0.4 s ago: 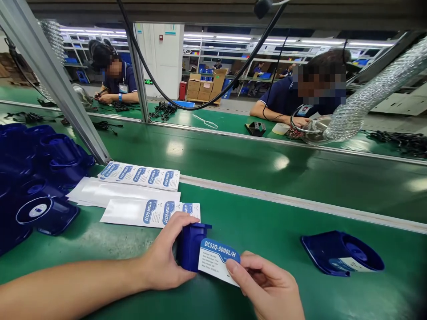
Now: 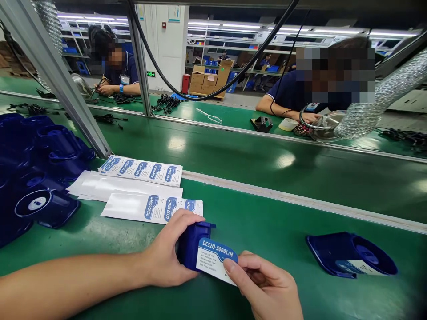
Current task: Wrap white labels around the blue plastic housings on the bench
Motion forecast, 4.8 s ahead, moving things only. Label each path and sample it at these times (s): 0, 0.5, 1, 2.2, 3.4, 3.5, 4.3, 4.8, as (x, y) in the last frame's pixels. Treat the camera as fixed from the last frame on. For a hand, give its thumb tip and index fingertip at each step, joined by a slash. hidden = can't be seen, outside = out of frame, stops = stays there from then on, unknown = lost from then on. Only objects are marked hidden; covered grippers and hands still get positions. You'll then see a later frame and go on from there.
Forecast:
blue plastic housing: (193, 245) (193, 246) (193, 246) (193, 247) (193, 247) (192, 247) (194, 250) (196, 256)
left hand: (200, 264)/(207, 221) (200, 267)/(206, 221) (201, 267)/(206, 221) (201, 267)/(207, 221) (201, 268)/(207, 222) (200, 268)/(207, 221) (204, 270)/(211, 227) (196, 267)/(215, 238)
right hand: (224, 259)/(229, 272) (224, 259)/(228, 273) (223, 259)/(228, 273) (222, 257)/(227, 270) (220, 256)/(227, 268) (220, 255)/(227, 267) (233, 242)/(235, 229) (199, 263)/(206, 225)

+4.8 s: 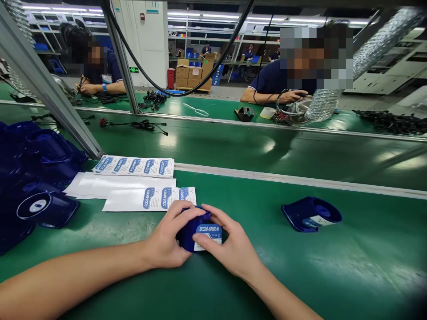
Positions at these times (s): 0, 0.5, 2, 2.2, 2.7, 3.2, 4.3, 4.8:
blue plastic housing: (192, 231) (193, 215) (195, 223) (194, 223) (194, 223) (195, 225) (196, 225) (197, 230)
white and blue label: (208, 236) (205, 218) (202, 225) (201, 223) (201, 224) (202, 225) (202, 226) (203, 230)
left hand: (193, 241)/(206, 213) (204, 246)/(184, 199) (199, 236)/(195, 214) (197, 233)/(195, 211) (200, 236)/(194, 216) (202, 236)/(194, 219) (205, 239)/(203, 212) (205, 238)/(204, 217)
right hand: (195, 235)/(199, 207) (192, 249)/(202, 202) (198, 241)/(199, 211) (198, 240)/(199, 211) (198, 241)/(199, 211) (202, 241)/(200, 212) (203, 239)/(201, 215) (197, 248)/(206, 226)

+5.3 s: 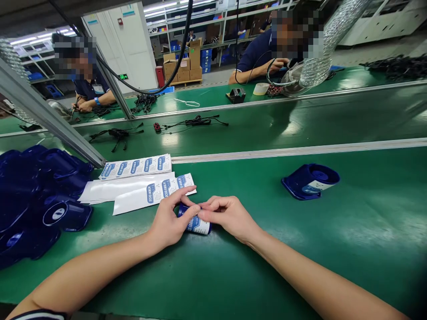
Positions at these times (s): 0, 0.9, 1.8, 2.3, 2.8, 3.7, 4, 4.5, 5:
blue plastic housing: (195, 220) (195, 222) (193, 226) (197, 227) (202, 235) (202, 208) (190, 224) (190, 227) (194, 226)
white and blue label: (198, 225) (197, 222) (197, 229) (200, 237) (204, 242) (200, 215) (185, 227) (183, 232) (186, 225)
left hand: (198, 205)/(197, 188) (186, 205)/(192, 192) (185, 210)/(191, 193) (188, 218)/(195, 196) (188, 218)/(196, 198) (166, 199)/(176, 181) (175, 200)/(185, 185) (179, 208)/(174, 185) (189, 216)/(176, 185)
right hand: (197, 215)/(204, 215) (186, 230)/(193, 215) (190, 232)/(184, 212) (185, 232)/(187, 218) (192, 224)/(193, 218) (212, 205)/(196, 184) (200, 230)/(190, 187) (190, 230)/(188, 202) (195, 228)/(192, 200)

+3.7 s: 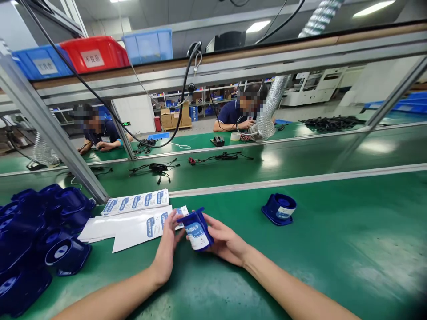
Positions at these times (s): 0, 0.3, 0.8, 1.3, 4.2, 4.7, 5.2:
blue plastic housing: (197, 230) (189, 244) (190, 247) (192, 247) hidden hidden (238, 205)
white and blue label: (196, 236) (185, 248) (185, 252) (186, 246) hidden hidden (239, 207)
blue plastic housing: hidden hidden hidden hidden hidden (107, 219) (194, 243)
white and blue label: (153, 227) (153, 227) (153, 227) (153, 227) hidden hidden (195, 204)
left hand: (168, 228)/(175, 212) (175, 228)/(183, 216) (179, 236)/(173, 216) (188, 243)/(175, 216) (103, 227)/(106, 223) (115, 237)/(116, 216) (194, 281)/(191, 222)
right hand: (205, 228)/(192, 214) (197, 252)/(187, 217) (189, 252)/(186, 230) (193, 252)/(189, 229) unknown

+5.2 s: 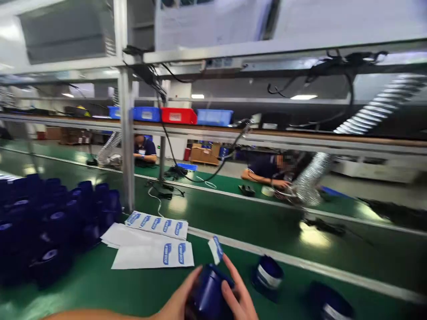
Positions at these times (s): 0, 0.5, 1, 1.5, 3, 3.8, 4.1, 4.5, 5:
blue plastic housing: (209, 295) (200, 298) (199, 303) (191, 286) stops
white and blue label: (216, 250) (206, 248) (206, 246) (219, 280) (207, 294) stops
left hand: outside/(208, 269) outside/(201, 274) outside/(203, 279) (195, 307)/(197, 265) (196, 309)/(200, 265) stops
right hand: (225, 280)/(220, 256) (215, 311)/(217, 260) (191, 299)/(213, 257) (227, 281)/(231, 282) (211, 284)/(217, 302) (210, 289)/(217, 304) stops

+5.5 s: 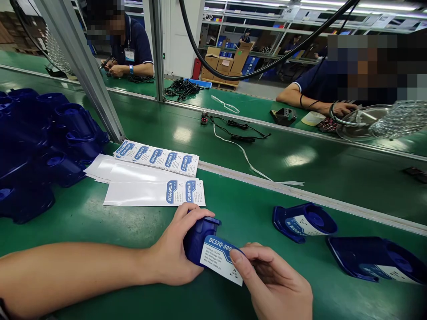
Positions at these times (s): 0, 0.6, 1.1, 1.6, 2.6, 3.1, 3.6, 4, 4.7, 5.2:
blue plastic housing: (199, 241) (199, 241) (200, 241) (200, 241) (202, 245) (205, 245) (207, 246) (208, 250) (211, 224) (213, 229)
white and blue label: (222, 260) (221, 259) (221, 258) (221, 257) (222, 259) (219, 259) (222, 260) (220, 265) (224, 227) (219, 231)
left hand: (207, 259)/(217, 217) (207, 260)/(217, 218) (206, 258)/(218, 217) (205, 259)/(217, 217) (209, 259)/(219, 224) (206, 258)/(221, 233) (210, 260)/(222, 235) (212, 261)/(222, 236) (221, 260)/(199, 205) (207, 247)/(212, 211)
right hand: (232, 249)/(238, 260) (231, 248)/(237, 260) (230, 247)/(236, 258) (230, 247)/(235, 257) (225, 240)/(226, 217) (202, 260)/(212, 217) (203, 269)/(217, 227) (209, 253)/(221, 231) (209, 259)/(229, 207) (216, 255)/(221, 214)

